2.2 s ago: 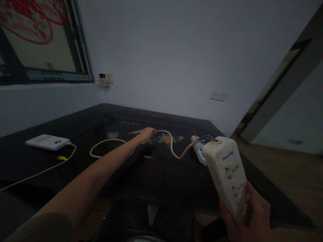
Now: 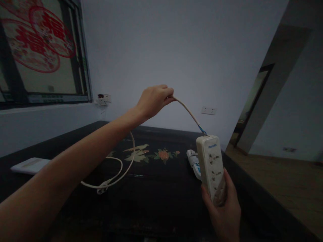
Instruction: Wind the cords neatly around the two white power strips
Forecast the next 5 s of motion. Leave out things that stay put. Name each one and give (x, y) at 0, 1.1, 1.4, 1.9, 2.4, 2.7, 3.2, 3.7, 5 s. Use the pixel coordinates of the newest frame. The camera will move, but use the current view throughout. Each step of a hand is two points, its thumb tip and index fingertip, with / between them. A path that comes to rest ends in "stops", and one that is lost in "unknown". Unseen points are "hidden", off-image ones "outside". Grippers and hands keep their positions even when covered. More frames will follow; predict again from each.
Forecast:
white Philips power strip with cord: (211, 168) (203, 149) (183, 152) (174, 133) (165, 128) (163, 121) (167, 104) (172, 133) (157, 187)
left hand: (175, 98)/(170, 101) (190, 155)/(188, 140) (190, 150)/(183, 132) (180, 142)/(174, 124) (173, 136)/(163, 119) (173, 129)/(161, 110) (175, 116)/(165, 92) (178, 123)/(175, 115) (160, 184)/(147, 159)
right hand: (204, 185)/(225, 170) (193, 168)/(211, 153) (176, 170)/(192, 153) (180, 173)/(189, 147) (195, 150)/(198, 149) (193, 145)/(191, 144) (205, 127)/(196, 132) (216, 91)/(221, 92) (162, 197)/(160, 195)

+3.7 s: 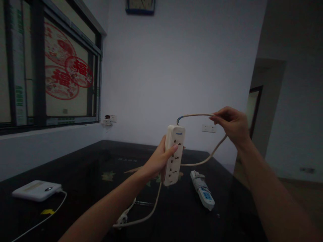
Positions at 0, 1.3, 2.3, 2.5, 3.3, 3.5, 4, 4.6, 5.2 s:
white Philips power strip with cord: (173, 155) (160, 213) (157, 214) (157, 215) (152, 227) (153, 227) (152, 224) (153, 227) (151, 221)
left hand: (178, 145)/(176, 137) (163, 210)/(150, 182) (153, 203)/(154, 187) (153, 202)/(156, 187) (154, 204)/(158, 196) (154, 206)/(159, 197) (156, 207)/(157, 192) (149, 209)/(160, 200) (151, 205)/(157, 196)
right hand: (208, 118)/(212, 118) (166, 225)/(163, 222) (160, 228)/(156, 216) (163, 224)/(156, 213) (171, 212)/(160, 212) (173, 210)/(162, 210) (171, 214)/(160, 214) (171, 216)/(162, 210) (180, 200)/(172, 193)

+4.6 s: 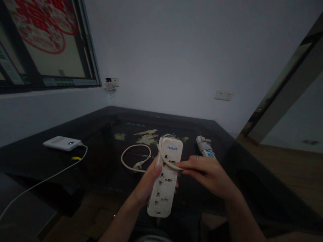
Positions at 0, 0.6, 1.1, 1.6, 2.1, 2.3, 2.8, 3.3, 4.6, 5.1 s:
white Philips power strip with cord: (166, 177) (163, 172) (165, 172) (161, 169) (157, 172) (162, 172) (163, 168) (162, 163) (176, 193) (161, 172)
left hand: (161, 164)/(171, 157) (163, 161)/(167, 154) (163, 160)/(167, 154) (156, 155)/(169, 159) (148, 153)/(171, 161) (151, 156)/(175, 169) (165, 169)/(168, 159) (164, 162)/(163, 153) (162, 200)/(178, 188) (159, 177)/(163, 171)
right hand: (183, 171)/(174, 165) (194, 159)/(186, 153) (182, 159)/(179, 154) (180, 165)/(174, 159) (181, 165)/(174, 159) (182, 167)/(174, 163) (188, 162)/(183, 157) (185, 166)/(178, 162) unknown

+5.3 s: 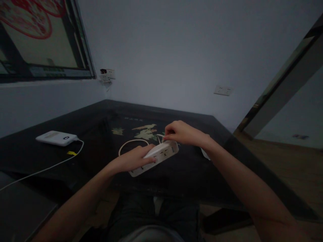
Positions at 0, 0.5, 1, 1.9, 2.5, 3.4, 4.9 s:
white Philips power strip with cord: (155, 157) (149, 152) (147, 154) (155, 148) (151, 174) (159, 180) (161, 179)
left hand: (156, 159)/(157, 154) (152, 150)/(153, 145) (148, 150)/(150, 146) (153, 157)/(154, 142) (142, 164)/(161, 169) (150, 169)/(169, 193) (154, 186)/(167, 173)
right hand: (165, 138)/(167, 141) (167, 138)/(168, 145) (171, 151)/(176, 160) (191, 123)/(191, 117) (191, 122)/(187, 122) (196, 115)/(192, 116) (198, 114)/(195, 115)

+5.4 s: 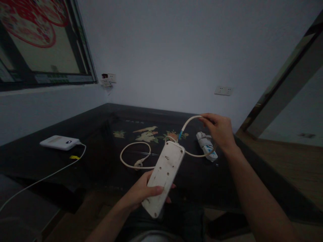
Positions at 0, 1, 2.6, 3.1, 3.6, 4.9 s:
white Philips power strip with cord: (164, 178) (160, 190) (163, 155) (161, 153) (164, 152) (150, 168)
right hand: (200, 117)/(196, 118) (196, 118)/(192, 119) (158, 158)/(156, 153) (161, 166)/(158, 157) (154, 172)/(151, 161) (189, 163)/(179, 158)

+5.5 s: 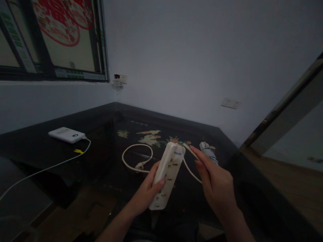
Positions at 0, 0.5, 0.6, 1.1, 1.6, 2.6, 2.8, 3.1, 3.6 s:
white Philips power strip with cord: (168, 175) (164, 175) (162, 179) (158, 179) (163, 188) (160, 177) (160, 174) (157, 173) (154, 168)
left hand: (164, 178)/(163, 161) (165, 175)/(163, 161) (163, 174)/(164, 163) (155, 173)/(168, 175) (152, 195)/(170, 191) (157, 185)/(166, 163) (160, 182)/(168, 162) (159, 180)/(165, 157) (158, 171)/(156, 148)
right hand: (197, 162)/(190, 148) (177, 166)/(173, 158) (174, 169)/(170, 159) (177, 174)/(170, 168) unknown

